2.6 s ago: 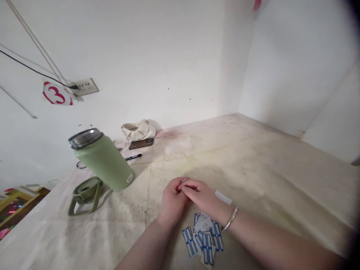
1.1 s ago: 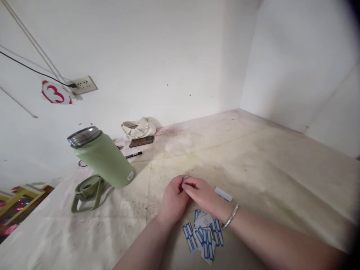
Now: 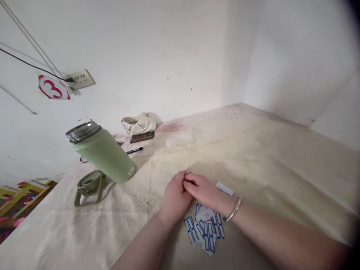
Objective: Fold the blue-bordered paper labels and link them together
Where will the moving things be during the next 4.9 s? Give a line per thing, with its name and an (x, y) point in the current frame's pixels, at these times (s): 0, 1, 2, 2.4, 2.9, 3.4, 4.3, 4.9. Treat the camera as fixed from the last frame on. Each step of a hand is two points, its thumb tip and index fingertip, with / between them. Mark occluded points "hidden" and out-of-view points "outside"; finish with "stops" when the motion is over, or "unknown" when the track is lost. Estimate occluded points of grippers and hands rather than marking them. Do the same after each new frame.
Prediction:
left hand: (189, 188)/(194, 177) (190, 190)/(193, 176) (191, 194)/(191, 178) (192, 195)/(191, 180) (192, 195)/(191, 180) (191, 196)/(190, 181) (189, 201)/(188, 186) (189, 202)/(188, 185)
right hand: (184, 183)/(181, 187) (185, 184)/(181, 188) (188, 187)/(185, 192) (188, 187)/(186, 192) (188, 187)/(188, 194) (188, 188)/(187, 194) stops

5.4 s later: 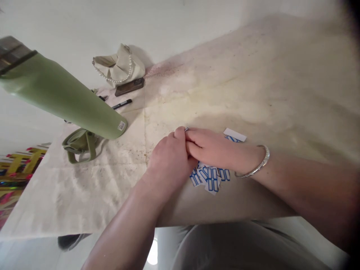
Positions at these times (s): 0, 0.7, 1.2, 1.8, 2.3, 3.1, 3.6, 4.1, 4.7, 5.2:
left hand: (190, 152)/(185, 135) (192, 152)/(188, 134) (189, 144)/(192, 130) (186, 139)/(188, 131) (184, 140)/(186, 134) (186, 143)/(187, 132) (185, 146)/(186, 129) (186, 148)/(186, 130) (186, 150)/(184, 129) (184, 153)/(183, 130)
right hand: (185, 142)/(182, 146) (188, 142)/(185, 147) (185, 138)/(182, 142) (182, 136)/(179, 141) (183, 137)/(178, 141) (182, 139)/(178, 142) (182, 140)/(176, 141) (183, 140)/(177, 142) (184, 142)/(177, 143) (185, 145)/(179, 147)

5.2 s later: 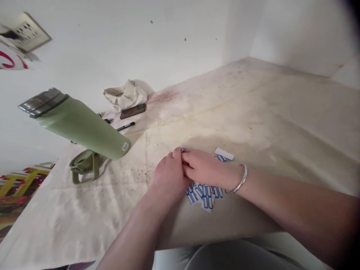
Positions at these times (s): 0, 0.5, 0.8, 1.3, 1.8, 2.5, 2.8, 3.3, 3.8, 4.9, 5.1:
small folded paper label: (183, 150) (184, 152) (184, 152) (185, 152) (185, 152) (185, 153) (185, 154) (185, 157) stops
left hand: (182, 172)/(180, 151) (186, 175)/(182, 154) (186, 175)/(182, 153) (186, 175)/(182, 153) (187, 176)/(182, 154) (188, 179)/(181, 154) (188, 178)/(181, 154) (189, 179)/(180, 156) (190, 179)/(182, 156) (191, 181)/(181, 156) (191, 182)/(181, 157)
right hand: (182, 165)/(177, 166) (183, 167)/(179, 169) (184, 168)/(181, 170) (184, 168)/(181, 171) (184, 168)/(182, 171) (183, 170)/(180, 172) (183, 172)/(181, 173) (184, 174)/(182, 176) (184, 173)/(183, 176) (183, 175)/(183, 178) (183, 175)/(183, 180)

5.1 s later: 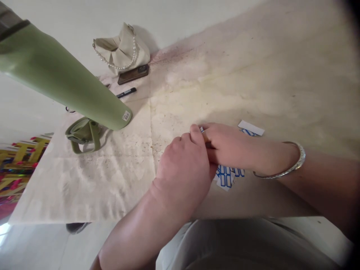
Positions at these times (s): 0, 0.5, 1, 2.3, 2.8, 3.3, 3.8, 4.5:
small folded paper label: (202, 129) (204, 131) (204, 132) (211, 135) (212, 135) (211, 134) (210, 133) (207, 131)
left hand: (206, 157)/(194, 128) (206, 161)/(198, 129) (207, 161)/(199, 130) (215, 166)/(205, 134) (218, 166)/(206, 135) (219, 166)/(207, 134) (219, 165)/(207, 133) (217, 160)/(205, 125)
right hand: (197, 150)/(196, 155) (201, 151)/(201, 157) (201, 149)/(205, 156) (198, 152)/(198, 156) (201, 156)/(205, 161) (201, 154)/(202, 158) (199, 153)/(208, 163) (200, 148)/(199, 153)

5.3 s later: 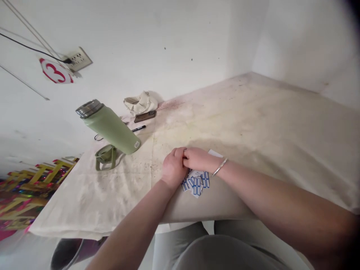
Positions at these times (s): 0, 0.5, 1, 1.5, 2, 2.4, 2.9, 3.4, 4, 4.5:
pile of blue-bordered paper labels: (196, 181) (196, 181) (196, 181) (196, 181) (189, 182) (186, 154) (181, 155) (184, 153) (181, 156) (190, 148)
small folded paper label: (185, 149) (179, 147) (158, 140) (151, 138) (155, 138) (157, 139) (159, 139) (161, 141) (166, 135) (167, 137)
white-backed paper label: hidden hidden hidden hidden hidden (184, 186) (181, 169) (181, 167) hidden hidden
left hand: (184, 160)/(187, 149) (182, 155)/(182, 156) (161, 138)/(164, 138) (153, 138)/(154, 136) (158, 139)/(160, 137) (159, 139)/(162, 139) (161, 140)/(164, 140) (163, 140)/(165, 141) (166, 133)/(170, 135) (167, 134)/(170, 136)
right hand: (184, 160)/(182, 162) (180, 157)/(174, 158) (196, 131)/(193, 134) (206, 126)/(205, 129) (182, 195)/(178, 166) (183, 136)/(183, 132) (173, 166)/(175, 145) (200, 129)/(199, 131) (175, 165)/(176, 144) (192, 140)/(189, 135)

